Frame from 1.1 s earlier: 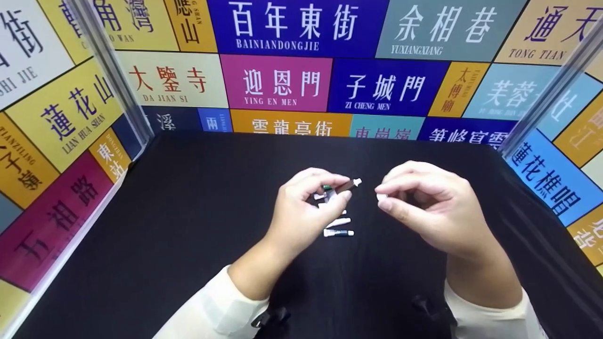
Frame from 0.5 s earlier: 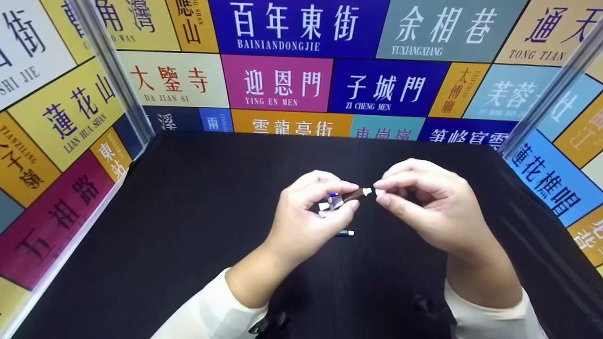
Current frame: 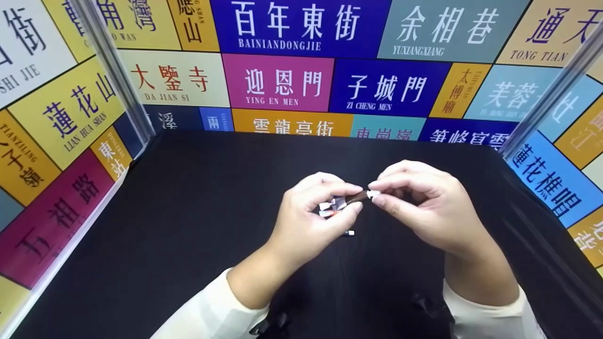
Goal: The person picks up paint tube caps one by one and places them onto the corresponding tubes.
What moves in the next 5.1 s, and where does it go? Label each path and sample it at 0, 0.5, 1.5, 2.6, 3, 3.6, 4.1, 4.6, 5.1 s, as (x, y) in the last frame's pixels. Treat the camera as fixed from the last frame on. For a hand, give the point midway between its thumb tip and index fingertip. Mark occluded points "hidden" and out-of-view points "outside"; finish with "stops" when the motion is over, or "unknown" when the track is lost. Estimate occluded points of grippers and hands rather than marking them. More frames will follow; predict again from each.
brown paint tube: (355, 198) (355, 199) (352, 193) (353, 192) (353, 191) (351, 189) (346, 172) (335, 163) (327, 161)
small white tube cap: (374, 194) (370, 195) (367, 188) (369, 187) (368, 186) (366, 184) (360, 167) (346, 160) (337, 158)
left hand: (366, 194) (367, 195) (364, 191) (365, 191) (365, 190) (362, 186) (354, 169) (342, 160) (335, 158)
right hand: (380, 191) (376, 193) (378, 191) (373, 182) (373, 183) (371, 181) (375, 176) (372, 168) (370, 164)

